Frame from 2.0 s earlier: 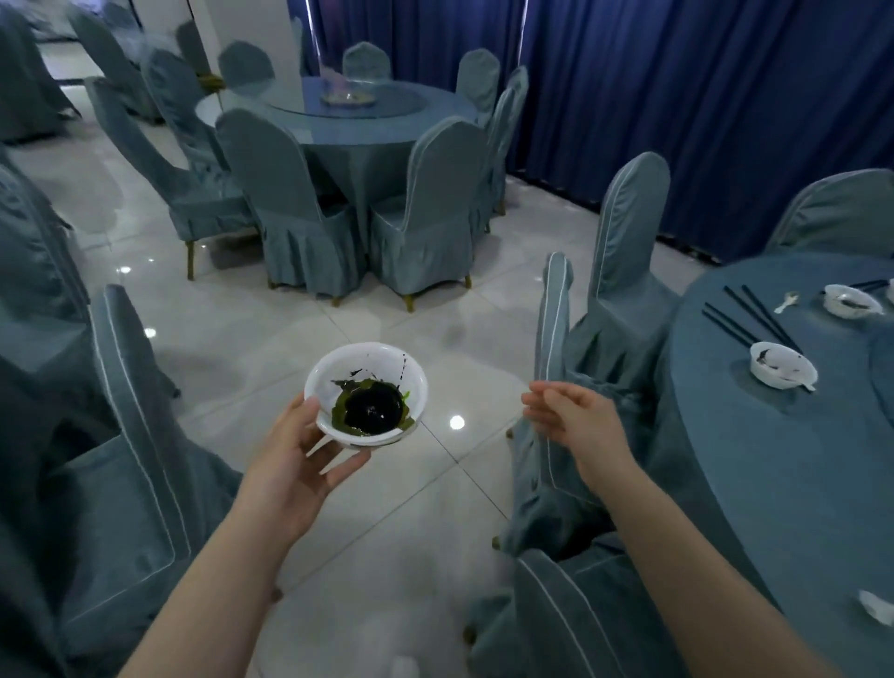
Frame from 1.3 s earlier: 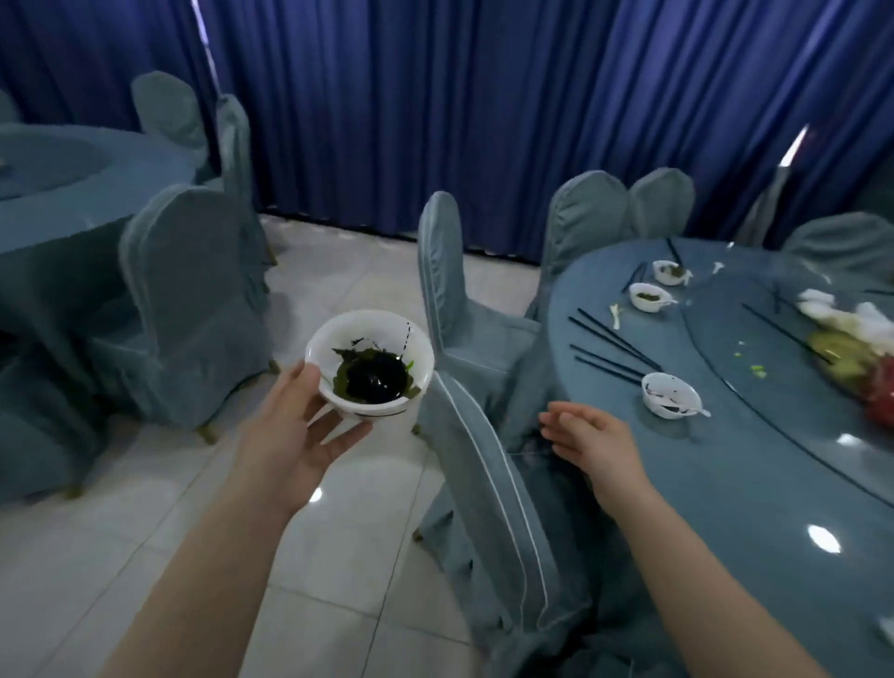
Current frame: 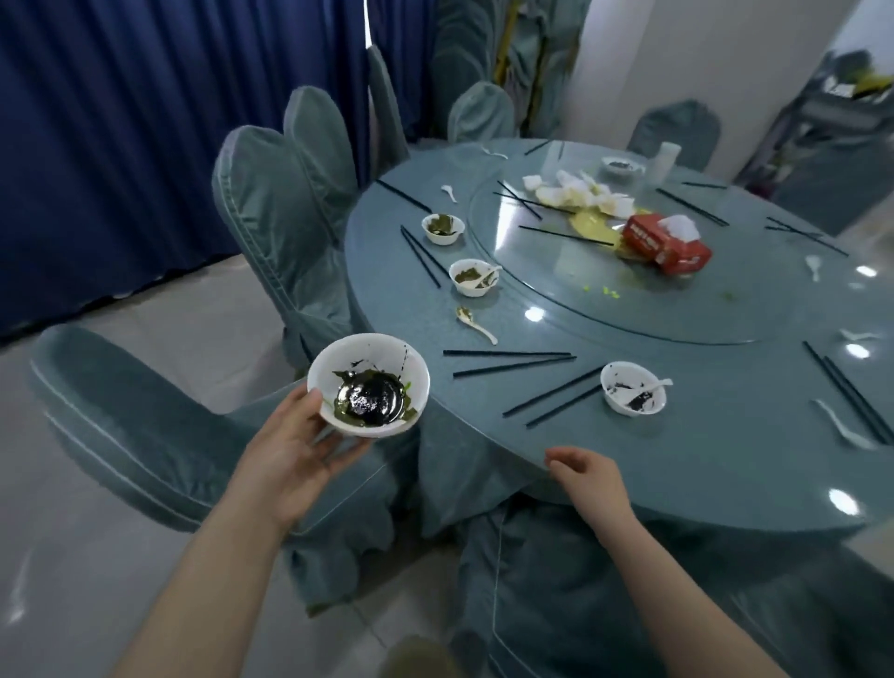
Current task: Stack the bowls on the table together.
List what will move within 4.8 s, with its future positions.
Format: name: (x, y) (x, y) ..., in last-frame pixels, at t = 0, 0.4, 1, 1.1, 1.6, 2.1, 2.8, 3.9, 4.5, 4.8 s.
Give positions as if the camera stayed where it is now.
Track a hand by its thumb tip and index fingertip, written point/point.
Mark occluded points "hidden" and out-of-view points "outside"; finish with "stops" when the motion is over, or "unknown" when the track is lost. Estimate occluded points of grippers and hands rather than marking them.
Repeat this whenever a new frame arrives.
white bowl with dark sauce and greens: (369, 384) (418, 315) (483, 301) (487, 300) (487, 307) (494, 314) (444, 334) (358, 286) stops
white bowl with dark scraps: (633, 389) (633, 389) (633, 389) (633, 389) (633, 389) (635, 394) (462, 312) (364, 272) stops
white ceramic spoon: (640, 391) (640, 391) (618, 404) (618, 384) (567, 383) stops
white ceramic spoon: (482, 278) (482, 278) (482, 278) (482, 278) (482, 278) (482, 278) (482, 278) (482, 278) (469, 278) (468, 303)
left hand: (321, 394)/(334, 377) (388, 310)/(393, 310) (464, 289)/(462, 294) (468, 288)/(466, 294) (469, 293)/(465, 301) (474, 301)/(470, 309) (433, 305)/(442, 298) (343, 267)/(346, 257) stops
right hand: (551, 465)/(543, 455) (620, 404)/(607, 392) (639, 392)/(632, 394) (634, 371)/(627, 372) (603, 374)/(604, 374) (633, 410)/(619, 416) (486, 315)/(496, 329) (463, 277)/(457, 280) (482, 272)/(479, 279) (478, 306)/(474, 304)

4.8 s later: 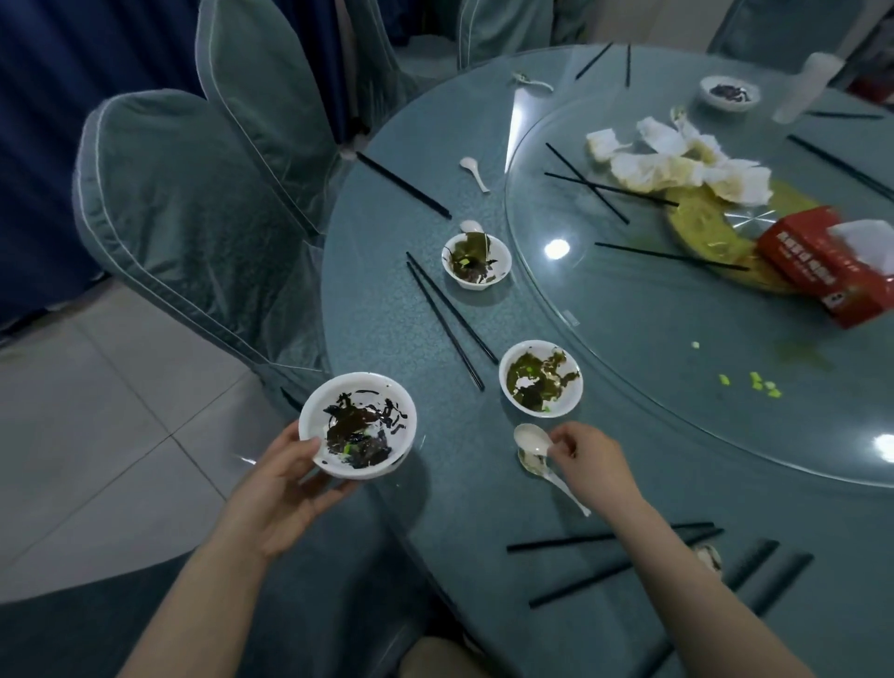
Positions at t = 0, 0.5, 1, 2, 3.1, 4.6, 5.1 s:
white bowl with dark sauce and greens: (355, 475) (342, 483) (327, 461) (274, 451) hidden outside outside
white bowl with dark scraps: (358, 425) (335, 436) (316, 406) (236, 402) hidden outside outside
white bowl with green leaf scraps: (541, 377) (541, 378) (495, 281) (349, 302) hidden outside outside
white bowl with leafy leftovers: (476, 260) (476, 260) (476, 260) (316, 327) outside outside outside
white ceramic spoon: (536, 442) (554, 480) stops
left hand: (323, 447)/(328, 426) (303, 456)/(309, 431) (283, 438)/(284, 416) (229, 435)/(226, 413) unknown
right hand: (555, 448)/(550, 452) (558, 398)/(555, 410) (512, 313)/(507, 304) (398, 326)/(381, 320) unknown

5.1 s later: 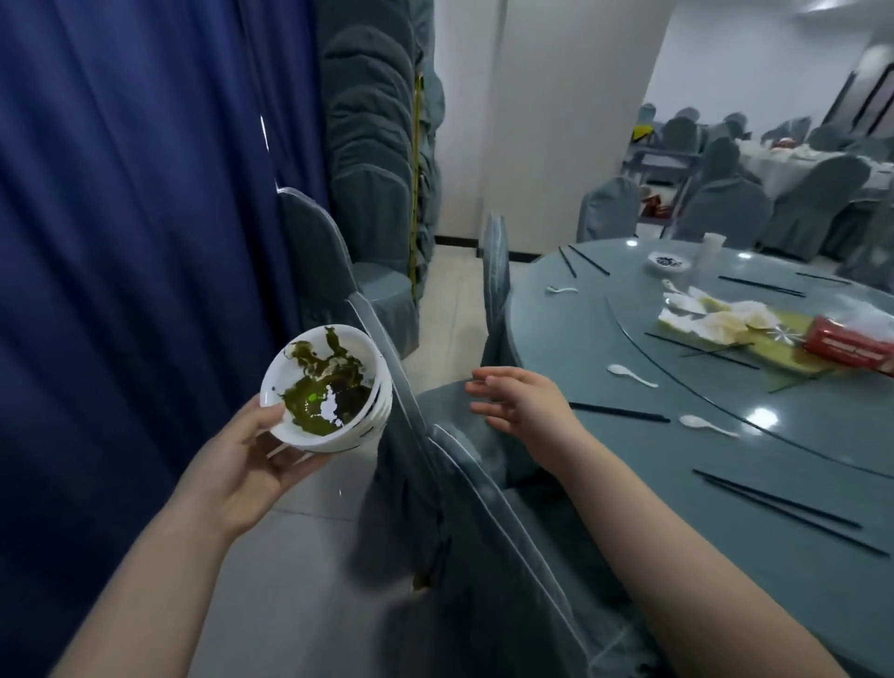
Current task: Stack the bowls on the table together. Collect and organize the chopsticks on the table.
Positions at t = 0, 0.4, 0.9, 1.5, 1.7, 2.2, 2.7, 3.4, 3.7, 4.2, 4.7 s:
white bowl with dark sauce and greens: (344, 445) (228, 330) (261, 251) (370, 209) (406, 201) (492, 187) (531, 187) (580, 189) (620, 225) (633, 251) (632, 251)
white bowl with dark scraps: (341, 438) (225, 324) (260, 247) (369, 206) (406, 198) (492, 184) (532, 186) (580, 189) (620, 225) (634, 251) (634, 251)
white bowl with green leaf scraps: (323, 384) (206, 284) (251, 215) (369, 184) (410, 177) (498, 168) (543, 178) (580, 192) (619, 228) (647, 251) (646, 251)
white bowl with leafy leftovers: (337, 431) (221, 318) (258, 242) (369, 202) (406, 195) (493, 181) (533, 185) (580, 189) (620, 225) (636, 250) (636, 250)
left hand: (287, 412)/(303, 391) (181, 300)/(194, 286) (233, 227)/(240, 218) (356, 188)/(364, 187) (397, 180)/(404, 181) (487, 168)/(493, 169) (537, 181)/(543, 177) (573, 184)/(584, 187) (612, 204)/(618, 206) (636, 224)/(640, 227) (608, 248)/(633, 252)
right hand: (487, 378)/(476, 373) (339, 274)/(335, 271) (346, 225)/(347, 222) (420, 200)/(426, 202) (457, 200)/(458, 198) (534, 191)/(535, 191) (546, 173)/(546, 186) (579, 204)/(586, 204) (612, 234)/(617, 233) (642, 254)/(632, 262) (566, 260)/(574, 263)

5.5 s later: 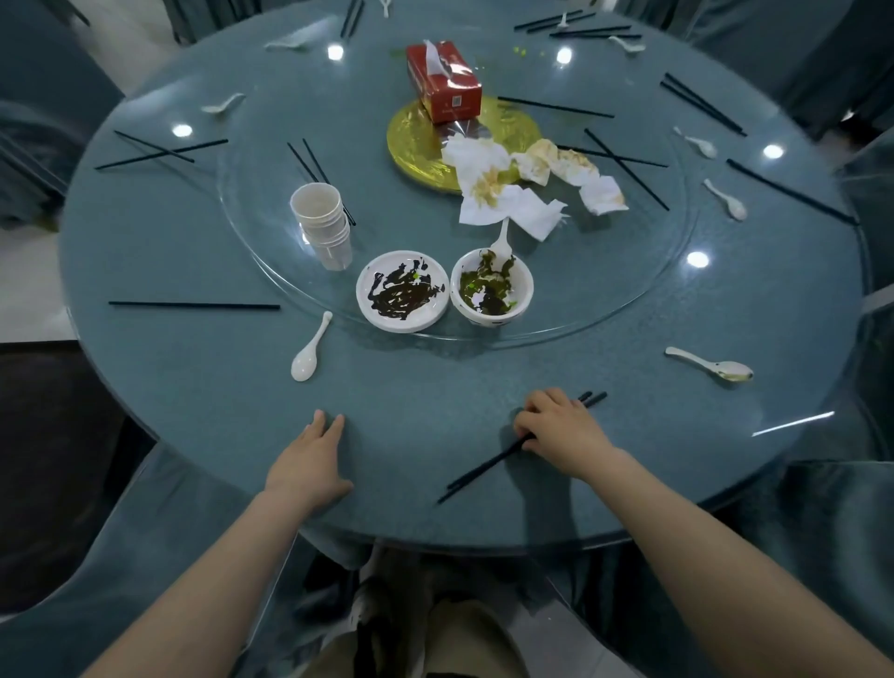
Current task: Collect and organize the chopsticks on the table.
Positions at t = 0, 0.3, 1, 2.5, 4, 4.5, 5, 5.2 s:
pair of black chopsticks: (517, 447) (505, 430) (314, 339) (279, 121) (270, 77) (344, 132) (529, 274) (638, 363)
pair of black chopsticks: (194, 305) (194, 305) (194, 305) (270, 116) hidden hidden hidden hidden
pair of black chopsticks: (159, 151) (159, 151) (159, 151) (159, 151) (150, 59) (188, 175) (378, 309) (460, 368)
pair of black chopsticks: (310, 165) (310, 165) (310, 165) (310, 165) (281, 91) hidden hidden hidden
left hand: (352, 478)/(339, 406) (352, 465)/(336, 412) (202, 424)/(180, 390) (182, 198)/(166, 161) (154, 66)/(162, 91) (172, 86)/(204, 117) (328, 240)/(351, 238) (393, 308)/(416, 304)
right hand: (520, 441)/(519, 428) (509, 424)/(510, 419) (341, 347)/(339, 344) (310, 144)/(316, 152) (287, 108)/(308, 118) (366, 177)/(377, 194) (536, 324)/(555, 347) (636, 401)/(634, 426)

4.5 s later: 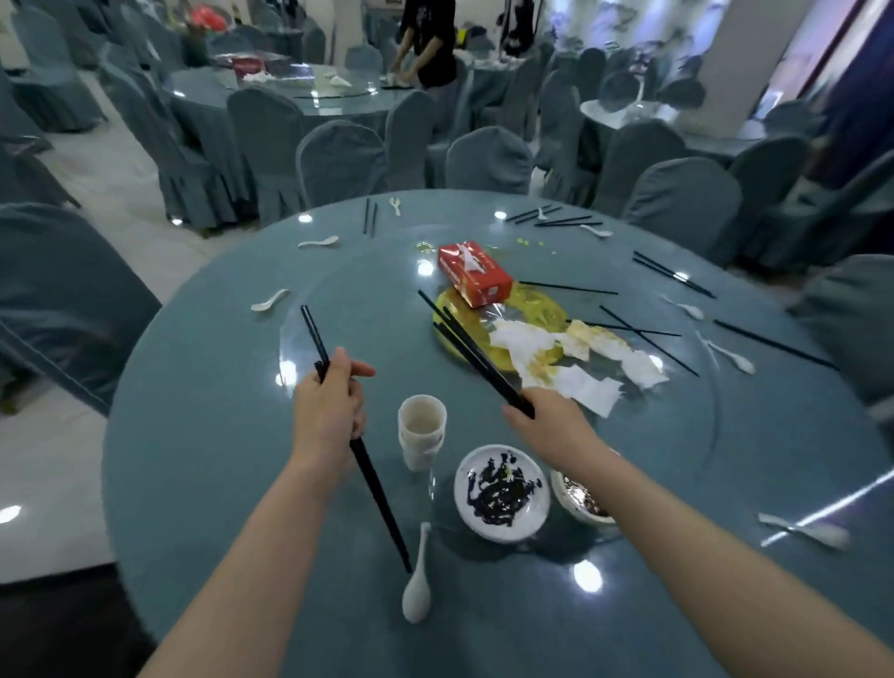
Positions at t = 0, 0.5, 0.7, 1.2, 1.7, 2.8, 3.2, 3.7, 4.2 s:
pair of black chopsticks: (492, 373) (705, 503) (836, 588) outside outside outside outside outside outside
pair of black chopsticks: (352, 433) (564, 560) (675, 627) outside outside outside outside outside outside
left hand: (339, 350)/(367, 374) (493, 483)/(526, 483) (578, 556)/(619, 558) (757, 643)/outside outside outside outside outside outside
right hand: (502, 405)/(512, 419) (722, 555)/(750, 580) (858, 638)/(866, 670) outside outside outside outside outside outside

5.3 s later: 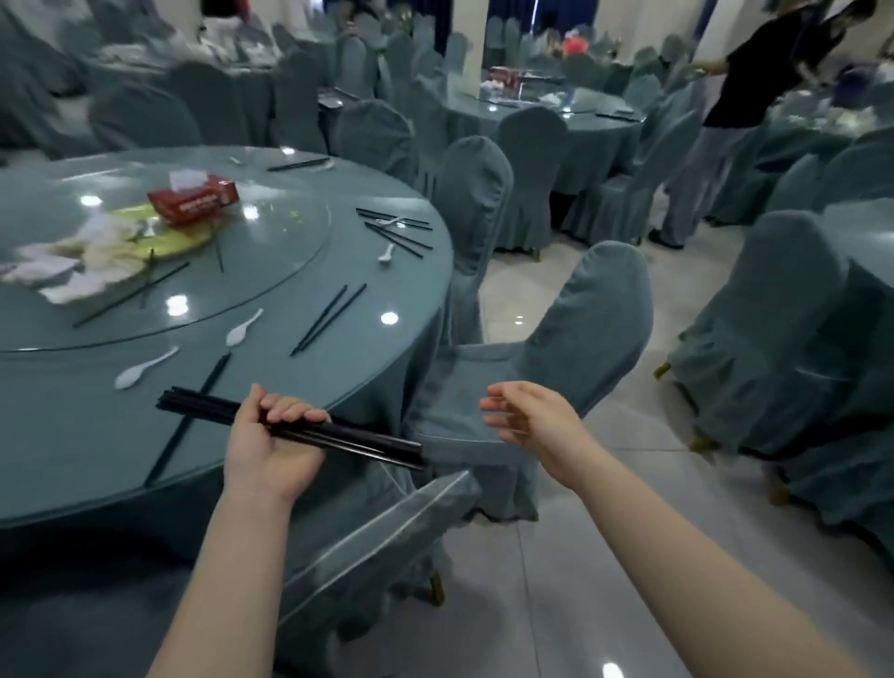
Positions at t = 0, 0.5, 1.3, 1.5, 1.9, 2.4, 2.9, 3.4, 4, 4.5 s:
pair of black chopsticks: (291, 426) (237, 406) (288, 402) (286, 408) (264, 435) (206, 440) (187, 387) (178, 361) (188, 365) (195, 338)
pair of black chopsticks: (291, 426) (237, 406) (288, 402) (286, 408) (264, 435) (206, 440) (187, 387) (178, 361) (188, 365) (195, 338)
pair of black chopsticks: (327, 319) (327, 319) (334, 322) (335, 325) (276, 347) (194, 397) (175, 353) (160, 278) (145, 284) (189, 250)
pair of black chopsticks: (189, 419) (189, 419) (189, 419) (189, 419) (189, 419) (196, 408) (175, 357) (160, 278) (145, 284) (189, 250)
pair of black chopsticks: (140, 289) (140, 289) (140, 289) (140, 289) (140, 289) (140, 289) (140, 289) (140, 289) (141, 287) (187, 255)
left hand: (265, 377)/(265, 404) (205, 380)/(211, 388) (249, 401)/(260, 391) (243, 406)/(257, 397) (213, 433)/(228, 424) (157, 451)/(170, 436) (141, 394)/(153, 381) (135, 366)/(144, 354) (152, 372)/(158, 360) (164, 341)/(170, 331)
right hand: (502, 386)/(487, 395) (396, 328)/(387, 332) (338, 316)/(329, 313) (340, 320)/(340, 319) (278, 350)/(281, 346) (202, 388)/(198, 387) (189, 344)/(185, 341) (179, 267)/(163, 277) (158, 277)/(153, 276) (199, 256)/(205, 250)

